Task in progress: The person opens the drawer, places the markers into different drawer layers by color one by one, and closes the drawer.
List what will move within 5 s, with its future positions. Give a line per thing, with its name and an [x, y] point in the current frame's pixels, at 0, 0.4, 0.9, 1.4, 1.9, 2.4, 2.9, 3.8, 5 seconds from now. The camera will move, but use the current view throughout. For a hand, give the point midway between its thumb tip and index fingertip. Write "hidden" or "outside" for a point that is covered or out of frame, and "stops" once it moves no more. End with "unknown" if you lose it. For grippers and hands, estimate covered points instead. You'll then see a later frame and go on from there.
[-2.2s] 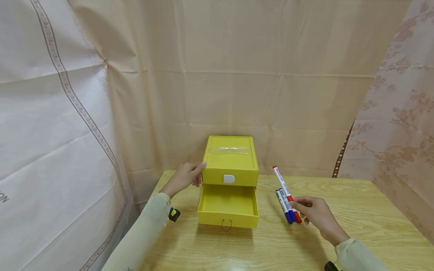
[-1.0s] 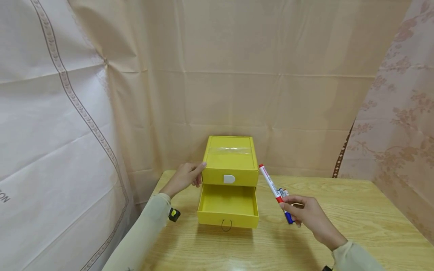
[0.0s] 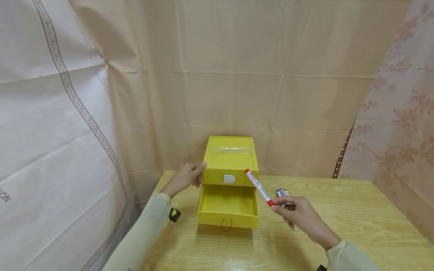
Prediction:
red-capped white marker: [260, 188] [255, 189] [250, 191] [244, 194] [239, 197] [237, 200] [233, 210] [226, 212] hidden
right hand: [272, 205] [268, 206] [264, 206] [260, 208] [255, 210] [252, 211] [251, 212] [255, 207] [275, 210]

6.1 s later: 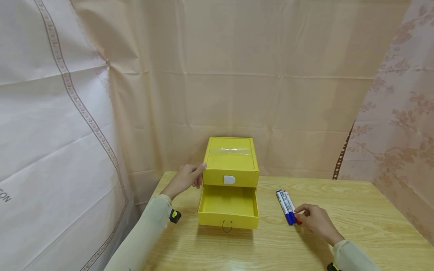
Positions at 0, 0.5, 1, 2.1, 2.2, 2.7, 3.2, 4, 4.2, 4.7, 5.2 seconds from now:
red-capped white marker: [292, 207] [292, 206] [293, 207] [295, 205] [294, 205] [298, 205] [298, 203] [296, 201] [295, 200] [292, 199] [289, 197]

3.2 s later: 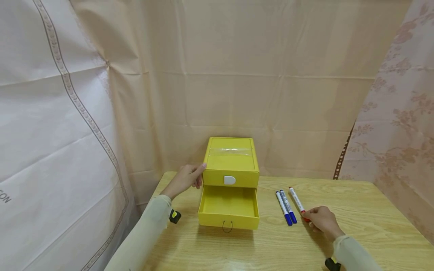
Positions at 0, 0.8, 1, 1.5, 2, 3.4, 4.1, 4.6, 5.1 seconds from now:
red-capped white marker: [299, 204] [296, 202] [296, 201] [293, 200] [290, 197] [284, 194] [281, 191] [279, 189] [276, 189]
right hand: [304, 216] [301, 213] [301, 212] [299, 211] [296, 210] [290, 208] [288, 206] [286, 204] [283, 202]

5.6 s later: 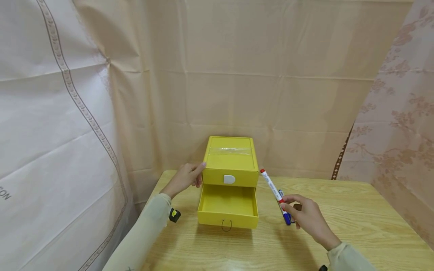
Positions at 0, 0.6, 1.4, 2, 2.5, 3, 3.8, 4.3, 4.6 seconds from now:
red-capped white marker: [273, 188] [269, 191] [261, 192] [256, 194] [254, 195] [248, 197] [239, 198] [238, 209] [237, 209]
right hand: [281, 202] [278, 204] [272, 207] [268, 208] [266, 208] [261, 209] [255, 208] stops

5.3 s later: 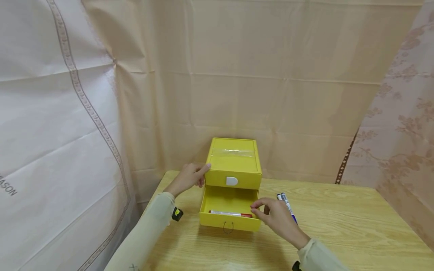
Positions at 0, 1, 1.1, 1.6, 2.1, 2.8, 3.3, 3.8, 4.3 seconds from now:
right hand: [252, 210] [262, 211] [263, 212] [265, 222] [263, 234] [253, 247] [246, 249] [237, 246] [230, 242]

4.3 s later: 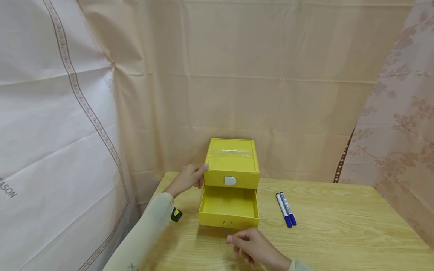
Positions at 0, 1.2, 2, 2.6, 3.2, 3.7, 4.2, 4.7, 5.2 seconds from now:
yellow drawer with loop handle: [229, 209] [230, 208] [230, 205] [229, 203] [230, 200] [230, 198] [230, 197] stops
right hand: [228, 241] [228, 229] [228, 225] [228, 221] [228, 217] [228, 212] [228, 208] [229, 206] [230, 203]

